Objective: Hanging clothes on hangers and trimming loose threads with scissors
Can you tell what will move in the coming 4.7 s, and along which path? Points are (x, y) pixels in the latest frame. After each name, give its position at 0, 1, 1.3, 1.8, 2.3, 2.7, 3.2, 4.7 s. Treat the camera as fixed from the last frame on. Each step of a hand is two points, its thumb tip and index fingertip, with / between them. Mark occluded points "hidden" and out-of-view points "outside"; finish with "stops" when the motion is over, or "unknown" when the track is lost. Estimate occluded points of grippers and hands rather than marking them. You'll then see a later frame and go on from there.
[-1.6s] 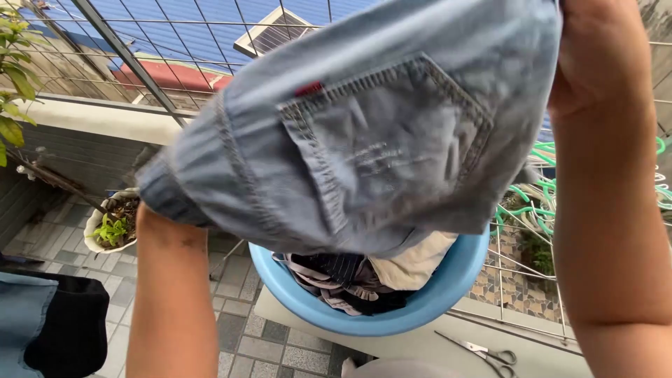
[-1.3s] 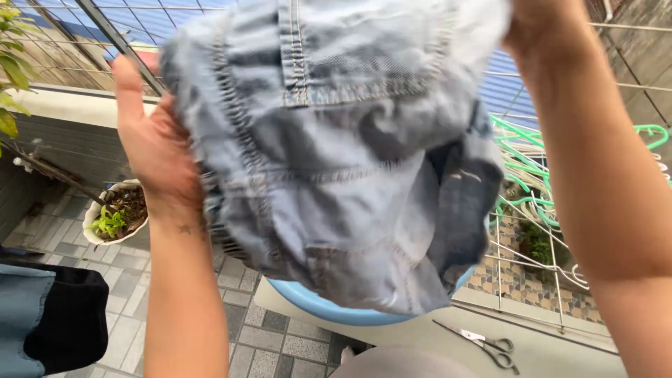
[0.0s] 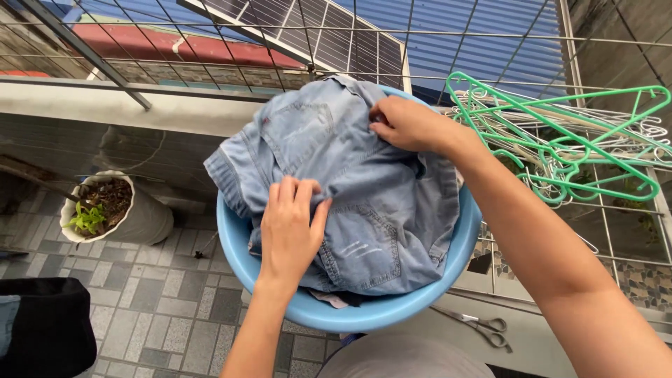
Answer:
left hand: (332, 204)/(315, 195) (278, 134)/(267, 108) (351, 76)/(354, 65) (339, 43)/(340, 47) (301, 18)/outside (311, 37)/outside (319, 51)/(314, 20) (340, 122)/(348, 126)
right hand: (372, 122)/(368, 114) (386, 113)/(388, 128) (388, 184)/(383, 167) (411, 145)/(405, 139) (399, 114)/(391, 101) (407, 121)/(410, 93) (426, 153)/(428, 140) (426, 271)/(429, 265)

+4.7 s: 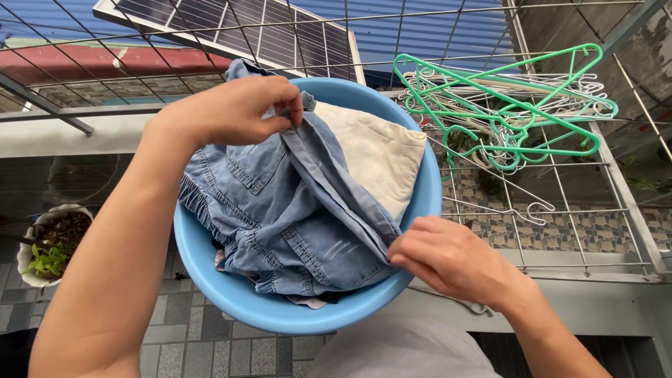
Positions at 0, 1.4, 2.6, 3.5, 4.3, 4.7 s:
light blue denim shorts: (289, 200) (307, 189) (316, 185) (294, 180) (301, 210) (306, 210)
left hand: (285, 126)/(295, 128) (296, 90)/(301, 70) (326, 71)/(304, 28) (157, 174)/(165, 149) (262, 138)/(215, 104) (309, 186)/(260, 147)
right hand: (394, 263)/(397, 256) (444, 204)/(457, 202) (458, 163)/(451, 167) (332, 254)/(323, 249) (376, 142)/(374, 114) (338, 211)/(333, 159)

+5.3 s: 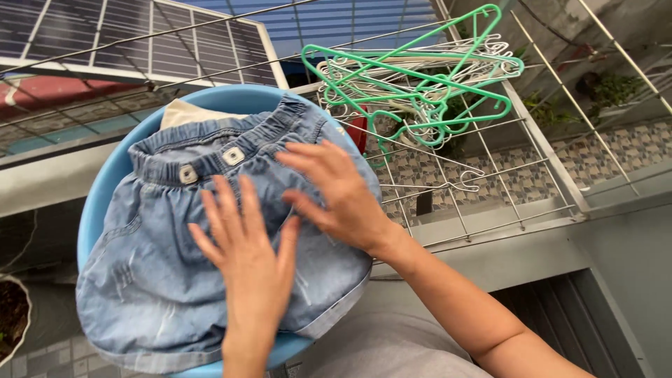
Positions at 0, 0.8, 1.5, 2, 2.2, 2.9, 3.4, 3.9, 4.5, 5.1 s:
light blue denim shorts: (220, 231) (233, 220) (231, 228) (232, 233) (229, 234) (228, 234) (247, 231) (244, 231) (220, 255) (216, 271)
gray wire hanger: (420, 168) (420, 168) (420, 168) (429, 159) (457, 154) (481, 116) (372, 66) (266, 105) (218, 149) (162, 203)
left hand: (292, 220)/(240, 182) (339, 236)/(304, 190) (339, 236)/(304, 190) (339, 237)/(304, 192) (338, 239)/(304, 194) (332, 246)/(300, 199) (154, 144)/(145, 148) (112, 191)/(83, 134) (56, 203)/(52, 166) (83, 216)/(89, 231)
right hand: (286, 198)/(281, 158) (367, 142)/(371, 134) (410, 142)/(422, 111) (390, 188)/(389, 180) (408, 174)/(405, 170) (452, 107)/(451, 100) (400, 51)/(396, 75) (247, 65)/(263, 93) (197, 102)/(211, 131) (220, 121)/(213, 141)

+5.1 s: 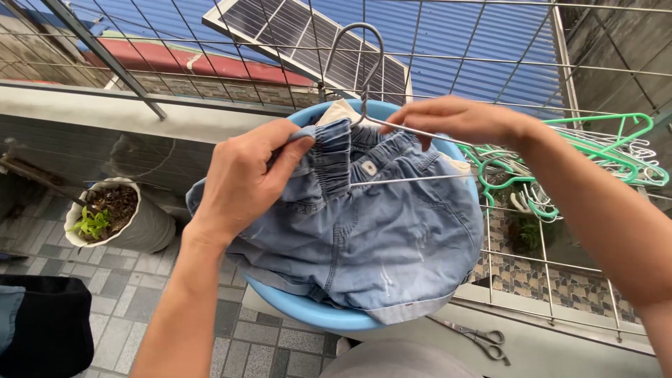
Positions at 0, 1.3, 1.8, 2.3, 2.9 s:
light blue denim shorts: (352, 220) (358, 214) (352, 209) (361, 166) (371, 167)
gray wire hanger: (365, 149) (365, 137) (352, 130) (403, 60) (375, 70)
left hand: (309, 139)/(303, 151) (302, 133)/(294, 152) (273, 111)/(277, 141) (234, 180)/(244, 155) (282, 111)/(273, 112)
right hand: (406, 116)/(383, 130) (440, 119)/(452, 113) (430, 153)/(430, 142) (493, 82)/(496, 105) (476, 72)/(502, 113)

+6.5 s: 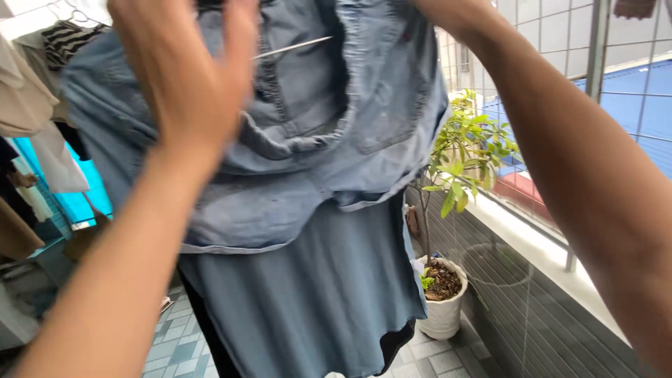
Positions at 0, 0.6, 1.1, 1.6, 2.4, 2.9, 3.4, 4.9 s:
light blue denim shorts: (273, 131) (279, 139) (300, 140) (293, 148) (285, 140) (273, 139) (256, 168) (268, 185)
gray wire hanger: (289, 44) (277, 58) stops
left hand: (270, 30)/outside (344, 213)/(318, 209) (364, 213)/(356, 212) (340, 228)/(342, 250) (304, 220)/(310, 227) (295, 236)/(273, 231) (145, 299)/(155, 276) (139, 324)/(155, 265)
right hand: (390, 16)/(397, 7) (467, 117)/(458, 127) (503, 106)/(498, 131) (480, 121)/(488, 147) (307, 127)/(300, 76) unknown

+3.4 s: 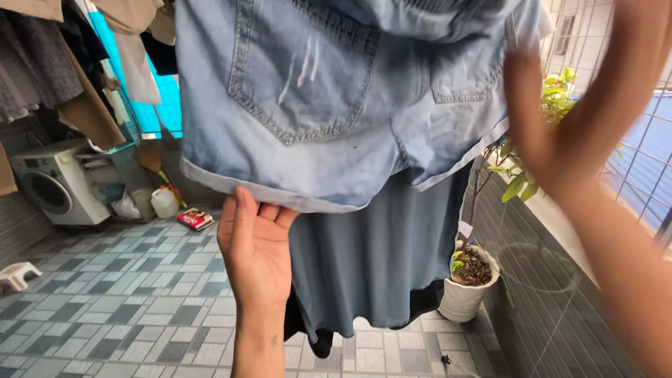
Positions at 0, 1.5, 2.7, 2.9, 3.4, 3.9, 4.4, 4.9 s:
light blue denim shorts: (352, 94) (355, 118) (382, 83) (427, 67) (372, 52) (310, 120) (310, 120) hidden
left hand: (242, 192)/(251, 174) (240, 210)/(248, 167) (453, 27)/outside outside (421, 111)/(424, 57) (462, 224)/(474, 176) outside/(654, 369) outside

